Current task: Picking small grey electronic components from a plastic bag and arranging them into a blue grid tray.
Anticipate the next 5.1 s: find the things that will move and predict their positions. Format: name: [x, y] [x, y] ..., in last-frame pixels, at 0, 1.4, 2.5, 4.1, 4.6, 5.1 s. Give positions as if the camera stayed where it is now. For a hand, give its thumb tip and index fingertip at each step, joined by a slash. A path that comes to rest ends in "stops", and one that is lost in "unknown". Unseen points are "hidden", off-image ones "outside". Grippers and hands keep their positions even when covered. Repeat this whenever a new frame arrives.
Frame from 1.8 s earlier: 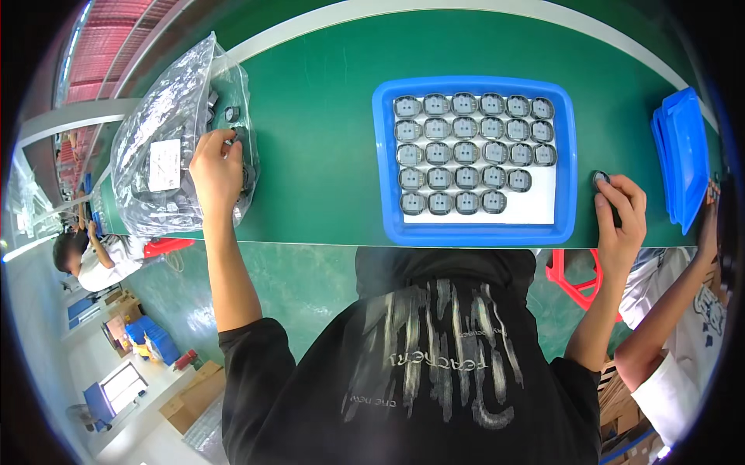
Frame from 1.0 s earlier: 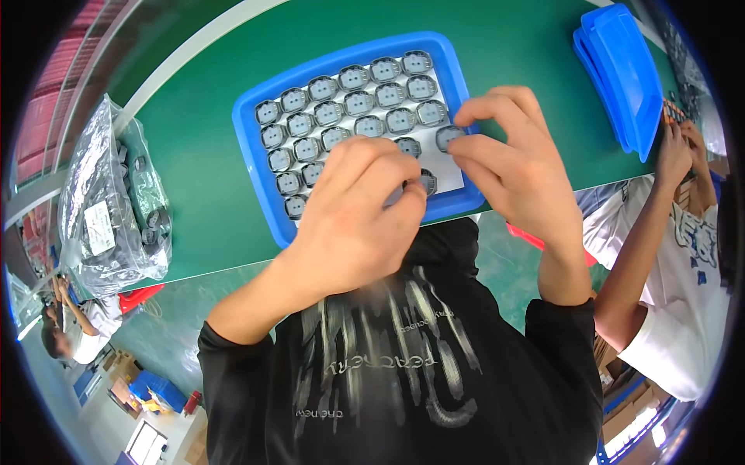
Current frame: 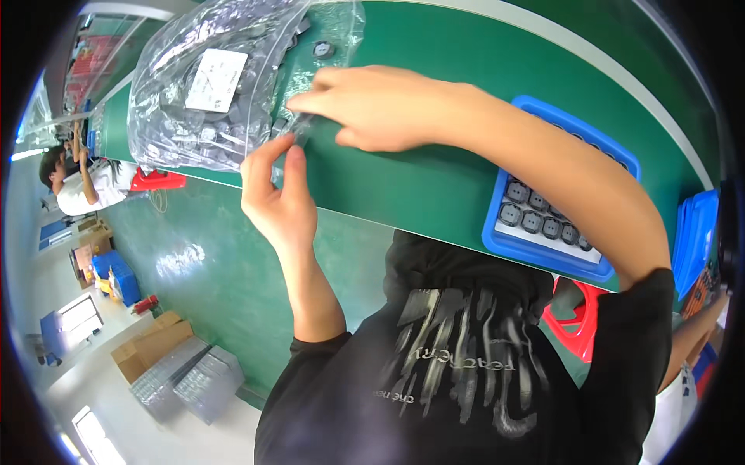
blue tray with white liner: [559, 192] [559, 192] [589, 159] outside stops
blue plastic tray: [698, 242] [698, 242] [698, 242] [698, 242] [698, 242] [649, 120]
small grey component: [299, 123] [590, 238] [589, 216] hidden hidden hidden
left hand: [295, 151]/[290, 142] [452, 176]/[453, 152] [461, 102]/[458, 78] [352, 70]/[324, 47] [347, 43]/[299, 18] [350, 33]/[322, 20]
right hand: [343, 131]/[315, 113] [589, 256]/[594, 248] [616, 208]/[617, 195] [698, 206]/[690, 186] unknown

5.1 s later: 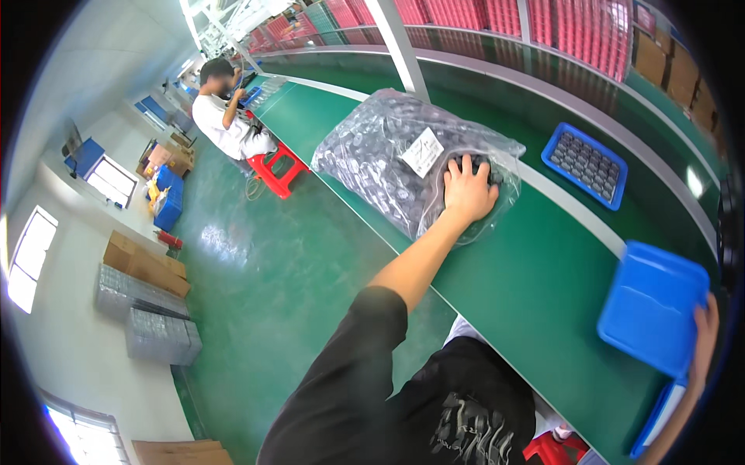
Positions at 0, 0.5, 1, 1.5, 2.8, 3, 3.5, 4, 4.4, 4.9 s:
blue plastic tray: [654, 307] [575, 307] [558, 318] [564, 314] stops
handful of grey components: [477, 170] [472, 179] [587, 325] [568, 323] hidden hidden hidden hidden hidden hidden
small grey component: hidden hidden hidden [582, 280] [556, 263] stops
small grey component: hidden hidden [486, 207] [486, 207] [486, 207] [486, 207] [486, 207] [486, 207] [492, 208] [542, 289]
small grey component: hidden hidden hidden hidden [554, 280] [554, 280] [554, 280] [554, 280] [539, 297] [565, 306]
left hand: [495, 189]/[485, 170] [474, 185]/[463, 183] [571, 319]/[580, 312] [548, 322]/[589, 303] [547, 267]/[557, 256] [541, 269]/[552, 262] [542, 271]/[552, 264] [546, 272]/[558, 256] [490, 215]/[494, 207] [533, 304]/[536, 295]
right hand: [692, 299]/[694, 283] [617, 329]/[631, 317] [604, 338]/[623, 316] [579, 322]/[586, 303] [568, 297]/[569, 287] [567, 306]/[567, 294] [562, 288]/[563, 281] [562, 287]/[566, 279] [539, 300]/[551, 302] [568, 309]/[573, 304]

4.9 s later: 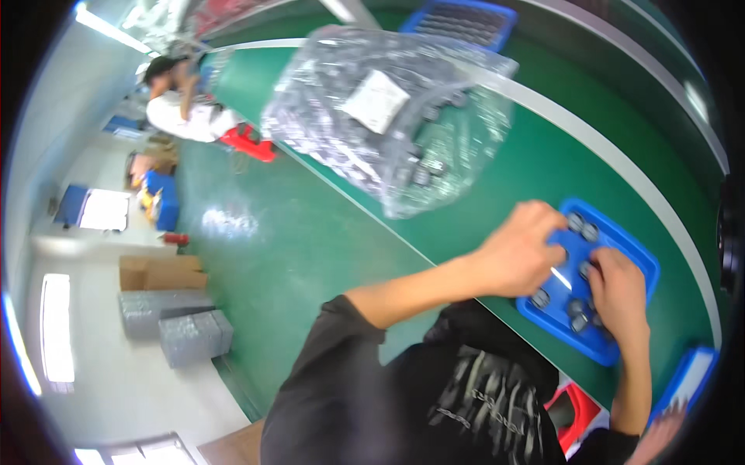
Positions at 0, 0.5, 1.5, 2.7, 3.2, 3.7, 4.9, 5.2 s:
small grey component: [559, 252] [564, 246] [564, 237] stops
small grey component: [588, 270] [585, 264] [580, 246] stops
small grey component: hidden [481, 104] [454, 96] [548, 248] [557, 255] stops
small grey component: hidden hidden [570, 311] [568, 279] [570, 263] stops
small grey component: [540, 299] [540, 299] [540, 299] [540, 299] [540, 299] [540, 288] [547, 271] [547, 271]
small grey component: hidden hidden hidden [567, 319] [567, 319] [568, 310] [563, 279] [563, 279]
small grey component: hidden hidden hidden hidden hidden [452, 173] [463, 159] [502, 240]
left hand: [549, 269]/[553, 258] [544, 253]/[557, 243] [459, 109]/[455, 89] [524, 255]/[536, 248] [540, 264]/[547, 253] [524, 292]/[535, 282] [451, 166]/[454, 150] [490, 244]/[499, 235]
right hand: [591, 271]/[597, 264] [580, 277]/[587, 265] [560, 328]/[568, 307] [561, 294]/[567, 276] [571, 283]/[570, 270] [568, 326]/[573, 308] [586, 324]/[593, 302] [570, 323]/[579, 305]

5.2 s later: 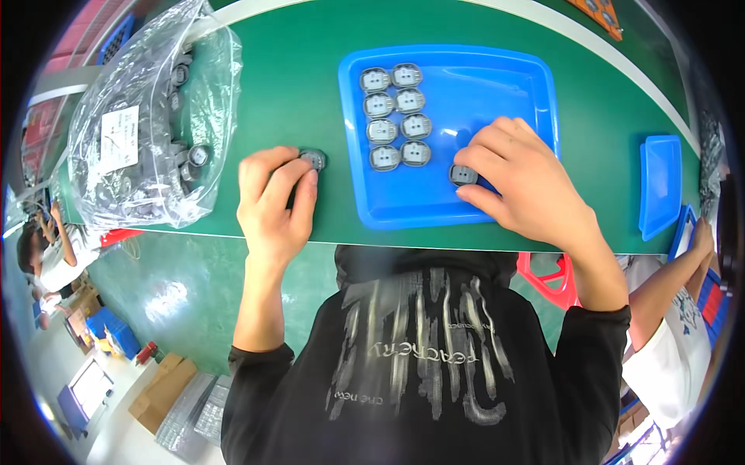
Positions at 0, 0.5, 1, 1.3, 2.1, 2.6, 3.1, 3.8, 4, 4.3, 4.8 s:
small grey component: [312, 160] [384, 187] [394, 184] stops
small grey component: [463, 174] [434, 184] [420, 179] stops
small grey component: hidden hidden [201, 152] [202, 150] hidden hidden [451, 79] [434, 74] stops
small grey component: hidden hidden hidden [528, 163] [511, 149] [506, 86] [487, 86] [463, 74] stops
small grey component: hidden hidden hidden hidden hidden hidden [498, 152] [498, 152] [490, 148] [471, 153] [492, 135]
left hand: [312, 171]/[310, 156] [380, 205]/[382, 193] [372, 199]/[384, 183] [206, 157]/[204, 133] [268, 123]/[261, 111] [234, 129]/[234, 120] [438, 92]/[443, 88] [215, 84]/[213, 66] [183, 119]/[179, 99] [185, 103]/[178, 89] [211, 115]/[205, 101]
right hand: [473, 191]/[469, 166] [457, 196]/[449, 187] [446, 195]/[437, 184] [528, 191]/[513, 148] [523, 137]/[516, 129] [511, 110]/[494, 90] [501, 102]/[494, 87] [526, 149]/[520, 114] [509, 169]/[500, 138] [487, 177]/[480, 142] [497, 150]/[497, 123]

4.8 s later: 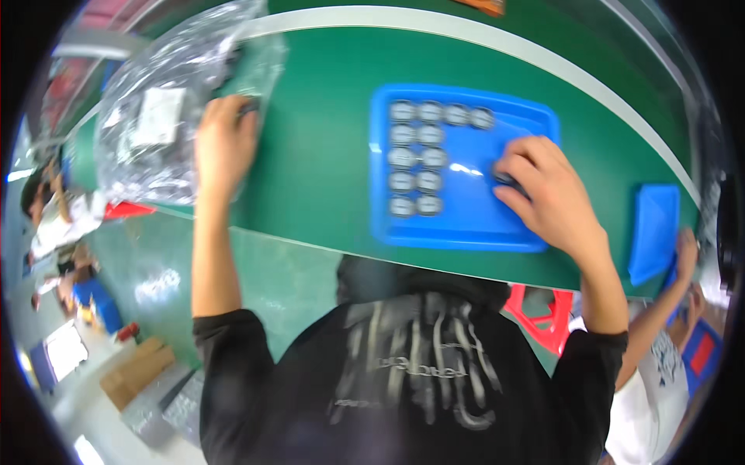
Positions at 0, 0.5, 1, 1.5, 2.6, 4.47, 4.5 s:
small grey component: [247, 109] [508, 134] [510, 127] [503, 121] [531, 133] [511, 124] [511, 125]
small grey component: [504, 177] [521, 151] [528, 133] [529, 126] hidden hidden hidden
small grey component: hidden hidden hidden [533, 164] [519, 184] [498, 193] [498, 193]
left hand: [253, 112]/[249, 98] [494, 143]/[515, 135] [503, 132]/[507, 128] [493, 121]/[500, 111] [278, 81]/[279, 75] [258, 105]/[255, 96] [258, 105]/[255, 96]
right hand: [507, 190]/[510, 166] [530, 168]/[526, 152] [538, 148]/[530, 135] [539, 146]/[538, 130] [530, 198]/[529, 182] [520, 140]/[523, 130] [521, 139]/[523, 130]

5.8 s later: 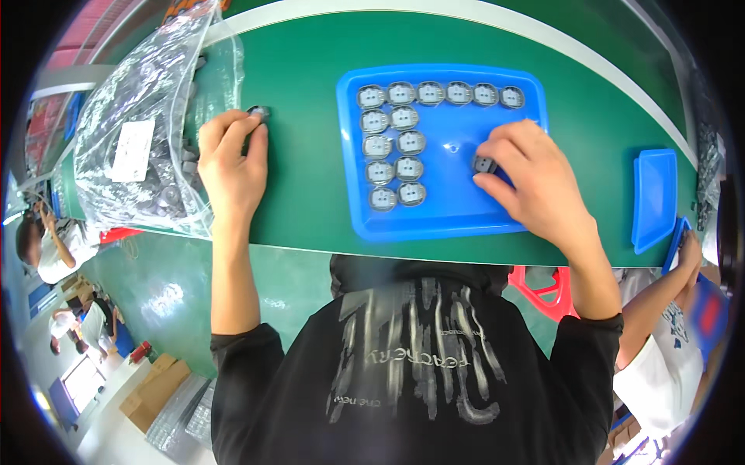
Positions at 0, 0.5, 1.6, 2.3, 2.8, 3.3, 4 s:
small grey component: [484, 165] [469, 152] hidden hidden hidden hidden hidden
small grey component: [258, 114] [358, 120] hidden hidden hidden hidden hidden
small grey component: hidden hidden hidden [224, 67] [244, 87] [246, 73] outside
left hand: [260, 128]/[258, 118] [349, 148]/[356, 136] [206, 125]/[186, 109] [229, 110]/[205, 91] [229, 131]/[221, 119] [200, 117]/[193, 105] [241, 113]/[229, 102]
right hand: [491, 179]/[487, 156] [489, 168]/[484, 154] [415, 106]/[396, 76] [248, 90]/[217, 72] [242, 82]/[242, 72] [235, 70]/[230, 63] outside

